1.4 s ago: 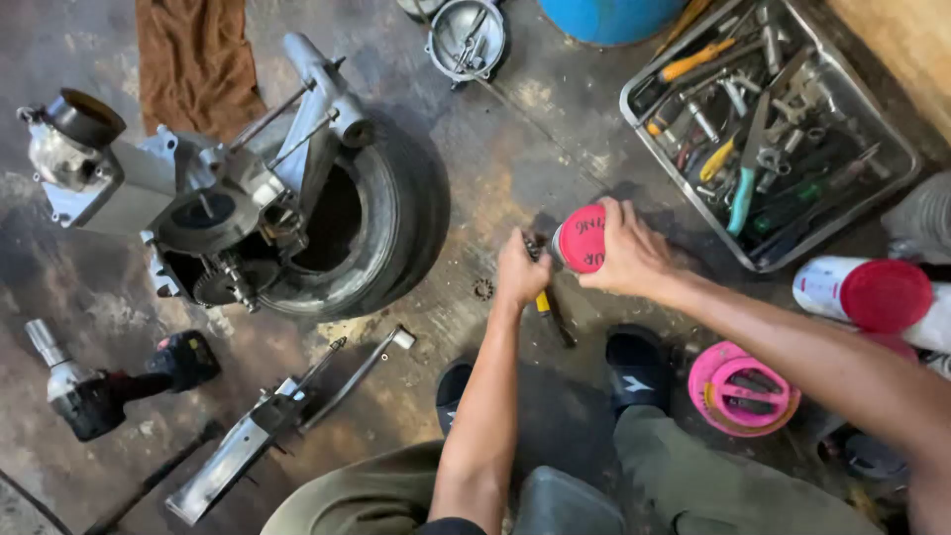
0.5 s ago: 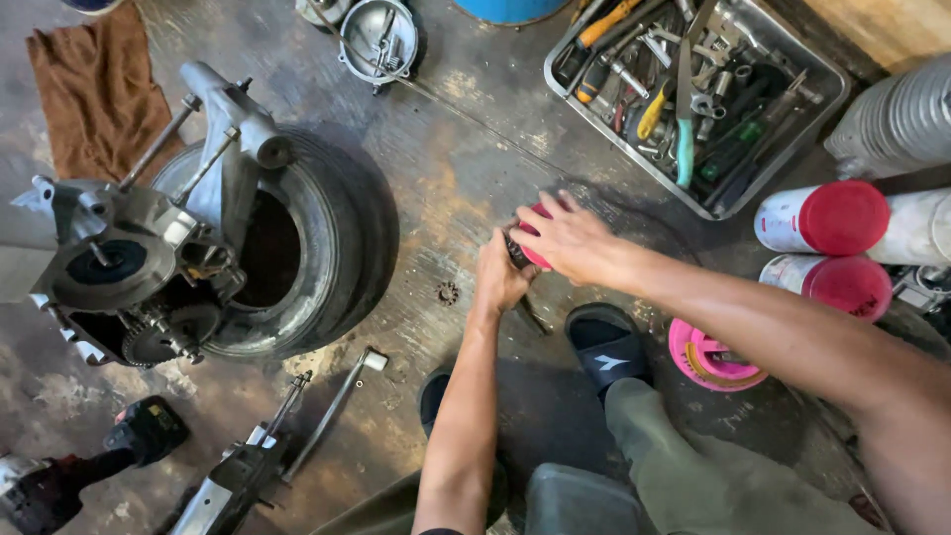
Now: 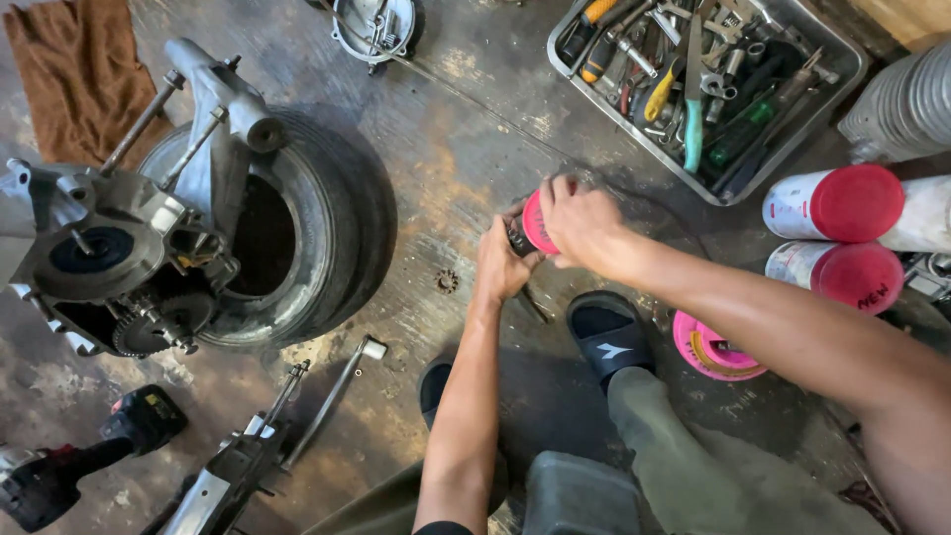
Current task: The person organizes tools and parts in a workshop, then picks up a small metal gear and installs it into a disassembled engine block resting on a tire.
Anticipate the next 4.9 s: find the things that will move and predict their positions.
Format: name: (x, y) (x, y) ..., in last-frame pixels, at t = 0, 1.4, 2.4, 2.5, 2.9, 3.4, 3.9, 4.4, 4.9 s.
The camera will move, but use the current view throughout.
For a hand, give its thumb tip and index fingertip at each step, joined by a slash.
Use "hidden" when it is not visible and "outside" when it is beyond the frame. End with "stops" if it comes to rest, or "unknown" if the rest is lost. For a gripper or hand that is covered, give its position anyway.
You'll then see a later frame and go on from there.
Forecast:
red jar lid with handwriting: (550, 221) (580, 202) (578, 178) (577, 177) (566, 204) (547, 207) stops
plastic jar of nuts and washers: (529, 232) (522, 227) (532, 189) (532, 186) (531, 211) stops
small dark metal gear: (517, 238) (482, 250) (486, 227) (493, 219) (494, 219) (488, 220) hidden hidden hidden
left hand: (553, 254)/(518, 227) (504, 250)/(482, 240) (512, 224)/(485, 223) (515, 208)/(488, 197) (521, 221)/(502, 208) (508, 199)/(508, 212) (500, 195)/(503, 208) stops
right hand: (560, 257)/(552, 176) (590, 244)/(557, 187) (576, 218)/(548, 142) (576, 223)/(545, 138) (575, 254)/(554, 171) (570, 248)/(526, 188) (538, 234)/(564, 168) (560, 245)/(529, 186) (550, 249)/(539, 172)

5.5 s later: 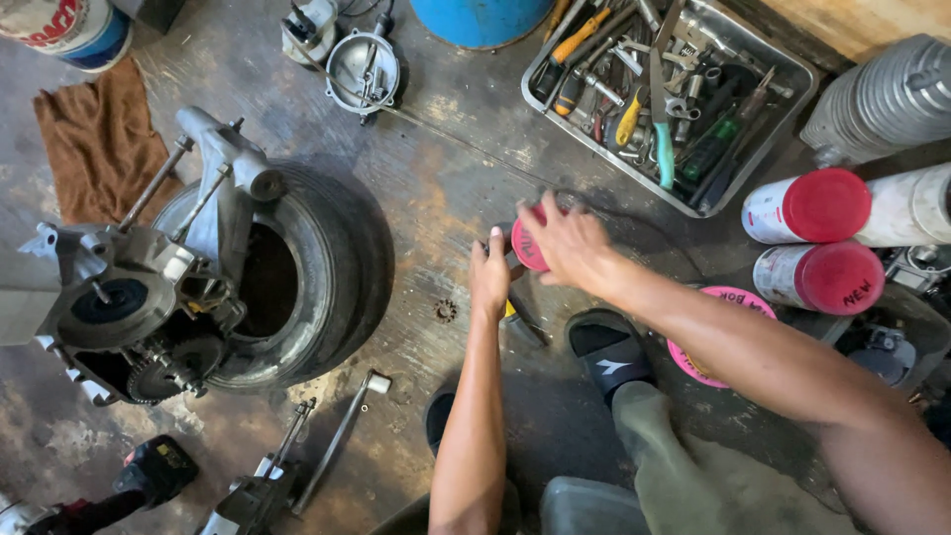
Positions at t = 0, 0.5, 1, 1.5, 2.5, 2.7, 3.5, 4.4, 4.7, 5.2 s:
red jar lid with handwriting: (536, 238) (543, 242) (547, 242) (547, 240) (549, 239) (544, 250) (544, 241) (546, 239) (565, 245) (568, 244)
plastic jar of nuts and washers: (522, 248) (528, 252) (530, 253) (530, 253) (534, 266) (528, 267) (529, 259) (532, 256) (568, 245) (577, 243)
small dark metal gear: hidden hidden (495, 254) hidden hidden hidden (516, 270) (523, 266) (492, 237) hidden
left hand: (485, 237)/(490, 248) (497, 233)/(503, 244) (499, 242)/(501, 250) (515, 229)/(531, 234) (549, 292)/(517, 276) (555, 291)/(517, 275) (556, 278)/(514, 263) (558, 279)/(523, 249) (523, 260)/(492, 242) (581, 279)/(565, 227)
right hand: (546, 279)/(524, 202) (567, 276)/(520, 222) (555, 277)/(537, 198) (564, 284)/(524, 223) (556, 277)/(540, 207) (554, 288)/(527, 221) (575, 269)/(527, 214) (541, 270)/(558, 205) (612, 184)/(625, 163) (614, 175)/(616, 170)

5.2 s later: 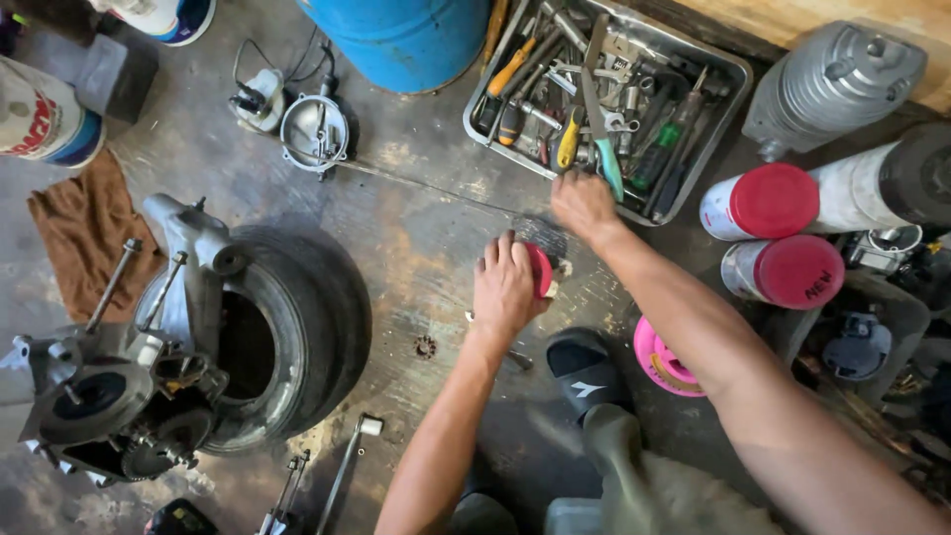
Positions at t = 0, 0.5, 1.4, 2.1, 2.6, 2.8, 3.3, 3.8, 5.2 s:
red jar lid with handwriting: (526, 272) (486, 264) (409, 248) (359, 244) stops
plastic jar of nuts and washers: (535, 269) (499, 262) (427, 250) (385, 244) stops
metal tray of tools: (608, 108) (591, 128) (587, 167) (585, 157) (590, 157) (592, 154) (597, 156) (588, 158) (586, 162)
small dark metal gear: hidden hidden hidden (484, 220) (522, 240) (523, 238) (530, 240) (535, 232) (495, 213)
green-handled screwdriver: (667, 137) (667, 137) (667, 137) (667, 137) (660, 170) (661, 165) (661, 182) (671, 188) (650, 179)
teal-handled knife: (602, 140) (602, 140) (602, 140) (602, 140) (602, 140) (602, 140) (602, 140) (602, 140) (601, 160)
left hand: (544, 305)/(518, 257) (512, 293)/(477, 257) (445, 268)/(394, 243) (507, 215)/(488, 224) (538, 230)/(527, 243) (540, 227)/(528, 240) (569, 241)/(531, 243) (561, 230)/(537, 233) (523, 214)/(499, 217)
right hand: (567, 189)/(568, 183) (561, 213)/(561, 211) (550, 266)/(556, 260) (635, 223)/(643, 216) (605, 230)/(642, 182) (606, 228)/(640, 177) (629, 224)/(652, 181) (657, 207)/(659, 173) (586, 221)/(569, 201)

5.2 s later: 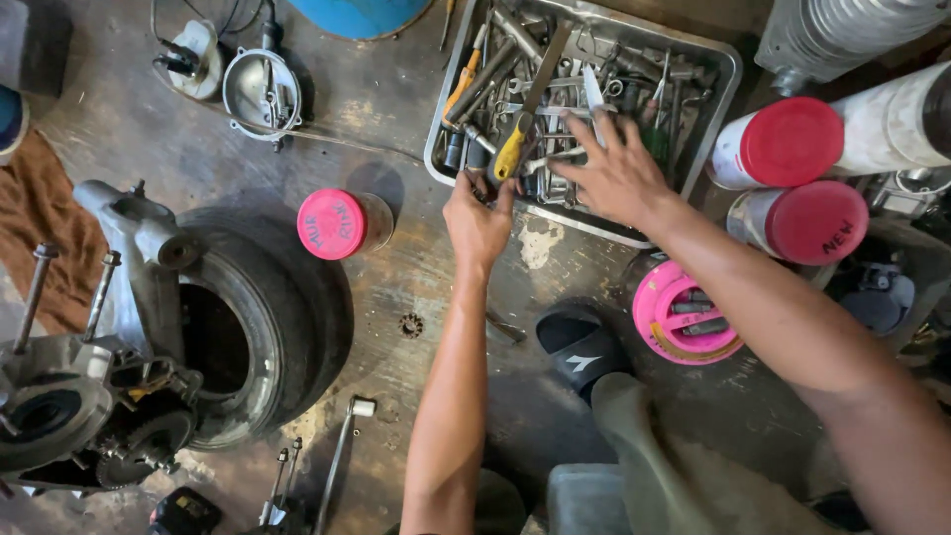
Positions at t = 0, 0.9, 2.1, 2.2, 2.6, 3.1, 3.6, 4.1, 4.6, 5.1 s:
metal tray of tools: (582, 122) (586, 118) (569, 115) (569, 115) (573, 114) (563, 118) (568, 137) (476, 186) (538, 154) (567, 76)
small dark metal gear: (480, 186) (520, 197) hidden hidden (481, 221) (509, 219) (494, 228) (400, 268) (451, 221) (452, 98)
green-handled screwdriver: (655, 131) (655, 131) (655, 131) (655, 131) (655, 131) (638, 154) (641, 167) (550, 232) (606, 212) (584, 173)
teal-handled knife: (600, 119) (624, 133) (606, 124) (606, 124) (606, 124) (607, 158) (603, 178) (515, 233) (569, 209) (559, 150)
yellow-handled file: (520, 128) (520, 128) (520, 128) (520, 128) (520, 128) (535, 151) (532, 167) (460, 214) (515, 177) (530, 84)
left hand: (512, 185)/(485, 191) (550, 195)/(523, 204) (502, 172)/(496, 174) (500, 172)/(490, 173) (498, 207)/(486, 223) (538, 209)/(525, 218) (511, 223)/(498, 226) (416, 257)/(401, 267) (475, 216)/(458, 222) (470, 101)/(458, 106)
right hand: (582, 187)/(561, 165) (615, 182)/(606, 155) (528, 127)/(461, 119) (497, 127)/(476, 113) (537, 137)/(503, 115) (608, 55)/(605, 16) (621, 51)/(631, 48) (534, 112)/(541, 114) (615, 90)/(616, 96) (681, 76)/(673, 96)

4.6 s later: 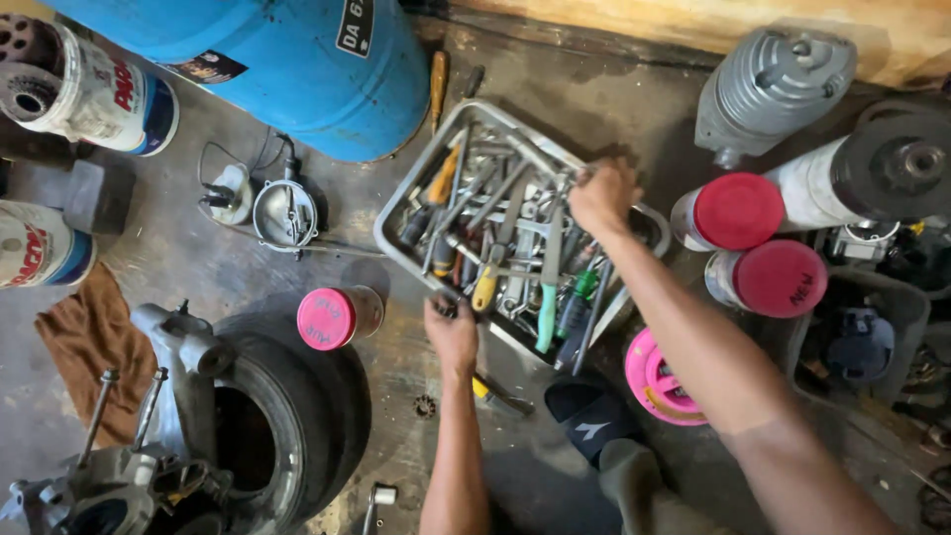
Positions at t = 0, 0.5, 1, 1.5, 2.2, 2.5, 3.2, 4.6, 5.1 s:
metal tray of tools: (520, 238) (539, 168) (580, 131) (591, 131) (588, 138) (591, 140) (583, 146) (587, 132) (587, 132)
small dark metal gear: (446, 306) (442, 198) (468, 106) (482, 117) hidden hidden (458, 226) hidden hidden
green-handled screwdriver: (585, 284) (564, 248) (542, 214) (554, 205) (560, 214) stops
teal-handled knife: (550, 285) (538, 232) (533, 184) (545, 175) (546, 185) stops
yellow-handled file: (493, 265) (500, 182) (530, 119) (539, 115) (540, 122) stops
pair of orange and black screwdrivers: (447, 89) (447, 89) (447, 89) (447, 89) (447, 89) (447, 89) (447, 89) (442, 92) (451, 124)
left hand: (468, 298)/(452, 306) (457, 199)/(448, 204) (479, 114)/(479, 121) (496, 114)/(489, 122) (480, 190)/(473, 191) (484, 198)/(476, 201) (473, 217)/(465, 221) (422, 139)/(426, 145) (459, 166)/(448, 179)
right hand: (582, 175)/(585, 179) (638, 157)/(638, 172) (655, 186)/(662, 192) (665, 170)/(656, 174) (640, 205)/(675, 167) (642, 206)/(677, 171) (596, 224)/(610, 212) (578, 182)/(586, 156) (575, 183)/(582, 157)

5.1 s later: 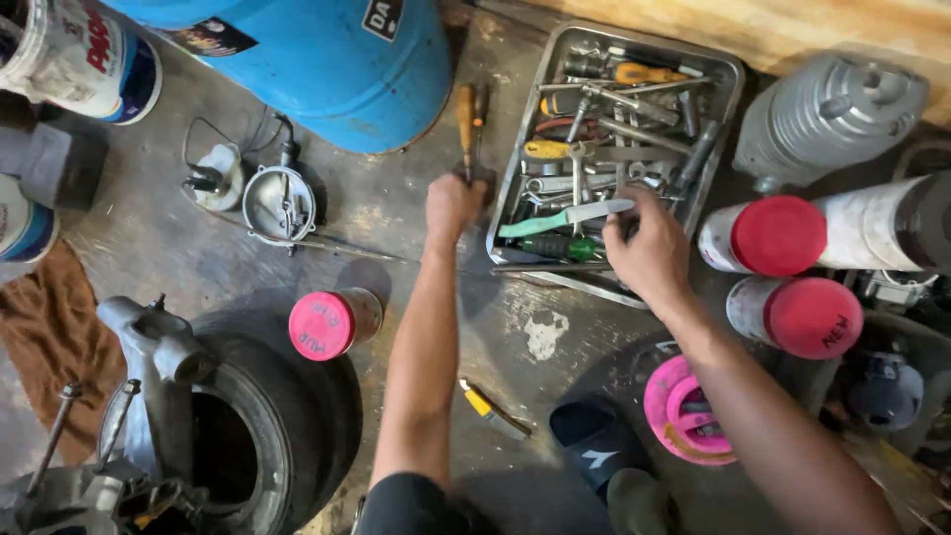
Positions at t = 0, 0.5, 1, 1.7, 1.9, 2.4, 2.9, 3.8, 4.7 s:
small dark metal gear: hidden hidden hidden (592, 256) (597, 294) (686, 389) hidden hidden hidden
pair of orange and black screwdrivers: (471, 137) (552, 145) (622, 147) (612, 145) stops
round pink container with handle: (698, 409) (698, 409) (698, 409) (698, 409) (698, 409) (698, 409) (698, 409) (717, 393) (501, 336)
left hand: (478, 185)/(466, 196) (534, 207)/(530, 201) (567, 128)/(571, 122) (619, 263)/(604, 253) (626, 293)/(621, 282) (692, 404)/(701, 367) (746, 444)/(751, 395) (668, 378)/(685, 369) (467, 356)/(453, 357)
right hand: (612, 223)/(622, 195) (708, 198)/(714, 182) (707, 215)/(716, 197) (621, 279)/(625, 237) (663, 319)/(671, 286) (718, 442)/(725, 411) (874, 493)/(860, 467) (816, 436)/(821, 408) (538, 368)/(548, 338)

